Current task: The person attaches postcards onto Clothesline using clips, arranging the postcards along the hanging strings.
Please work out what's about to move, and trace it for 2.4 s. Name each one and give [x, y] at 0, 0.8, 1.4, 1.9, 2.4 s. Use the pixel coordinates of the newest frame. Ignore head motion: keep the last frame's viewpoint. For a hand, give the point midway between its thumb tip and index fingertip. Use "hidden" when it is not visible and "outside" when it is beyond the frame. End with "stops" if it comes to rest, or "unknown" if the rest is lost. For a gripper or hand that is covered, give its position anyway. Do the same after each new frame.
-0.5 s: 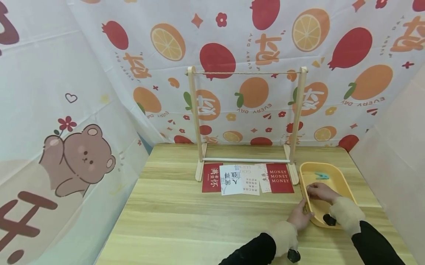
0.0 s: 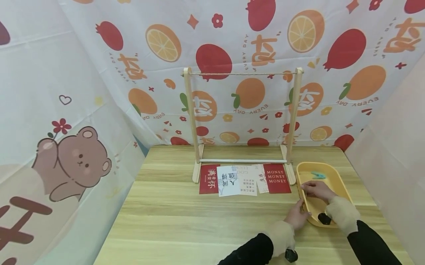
red MONEY postcard: [277, 178] [277, 178] [271, 188] [276, 204] hidden
left hand: [298, 206] [295, 200] [263, 200] [260, 198] unknown
right hand: [291, 187] [295, 185] [297, 182] [299, 182] unknown

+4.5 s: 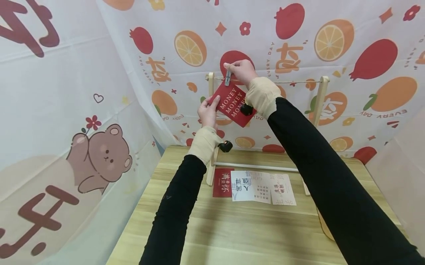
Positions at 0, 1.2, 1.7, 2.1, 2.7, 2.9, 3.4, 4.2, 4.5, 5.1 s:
light blue clothespin: hidden [337, 185] [335, 186] [336, 188] [333, 193] [332, 194] [331, 194] [333, 196] [335, 196] [342, 194]
left hand: [206, 95] [312, 211] [318, 219] [318, 219] [317, 220] [317, 220] [317, 220] [317, 220] [317, 220] [297, 208]
right hand: [215, 65] [329, 190] [326, 191] [328, 194] [324, 195] [324, 196] [321, 193] [324, 191] [323, 191] [327, 185]

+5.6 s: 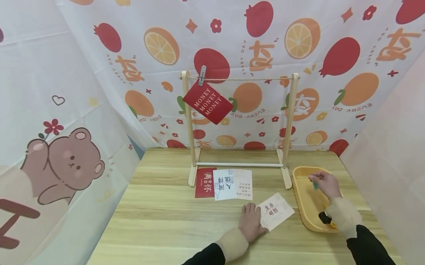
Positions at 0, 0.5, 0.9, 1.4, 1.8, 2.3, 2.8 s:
cream postcard with large red characters: [274, 211] [274, 208] [281, 208] [278, 210] [281, 214] [241, 139] [226, 104]
light blue clothespin: [315, 185] [312, 185] [314, 185] [313, 184] [313, 183] [283, 120] [231, 68]
left hand: [253, 223] [266, 230] [264, 212] [259, 204] [255, 197] [217, 130] [199, 96]
right hand: [300, 176] [297, 176] [298, 176] [298, 175] [299, 172] [273, 114] [223, 57]

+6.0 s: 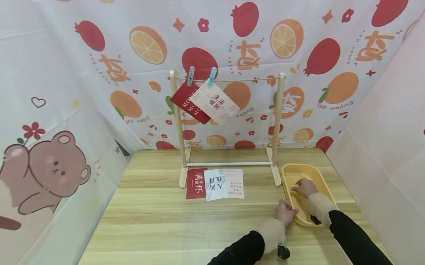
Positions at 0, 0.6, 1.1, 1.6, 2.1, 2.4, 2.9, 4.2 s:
white postcard with black characters: [216, 185] [216, 185] [217, 185] [218, 184] [221, 178] [233, 140] [230, 106] [234, 100]
yellow clothespin: [296, 191] [297, 185] [299, 187] [294, 184] [295, 183] [291, 164] [253, 77] [223, 78]
left hand: [285, 209] [269, 198] unknown
right hand: [284, 188] [285, 180] [286, 180] [281, 178] [283, 176] [279, 155] [240, 67] [207, 67]

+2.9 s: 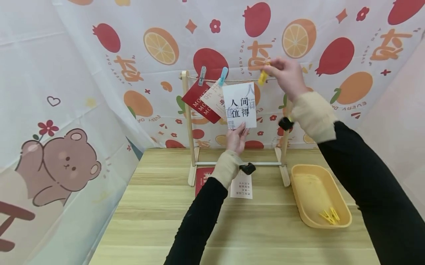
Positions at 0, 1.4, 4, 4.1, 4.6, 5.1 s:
white postcard with black characters: [240, 106] [243, 100] stops
pale postcard with lines of small text: [242, 185] [242, 185] [242, 185] [242, 185] [242, 185] [249, 167]
yellow clothespin: [263, 77] [232, 78] stops
yellow clothespin: [327, 217] [327, 217] [306, 208] [306, 205] stops
left hand: [230, 119] [242, 112] [293, 210] [293, 210] [281, 205] unknown
right hand: [252, 67] [218, 67] [296, 209] [296, 208] [295, 202] [296, 198]

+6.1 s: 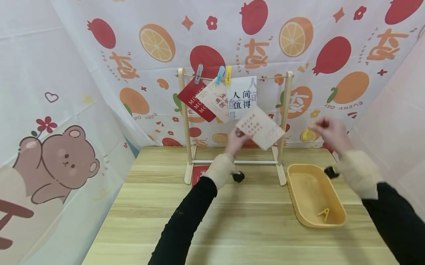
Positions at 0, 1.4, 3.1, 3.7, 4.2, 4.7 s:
pale postcard with lines of small text: [260, 127] [257, 102] stops
yellow clothespin: [306, 134] [262, 76] stops
yellow clothespin: [324, 214] [324, 214] [314, 216] [307, 213] [305, 204] [307, 198]
left hand: [241, 132] [236, 105] [289, 211] stops
right hand: [300, 127] [251, 67] [308, 216] [295, 209] [295, 201] [294, 201]

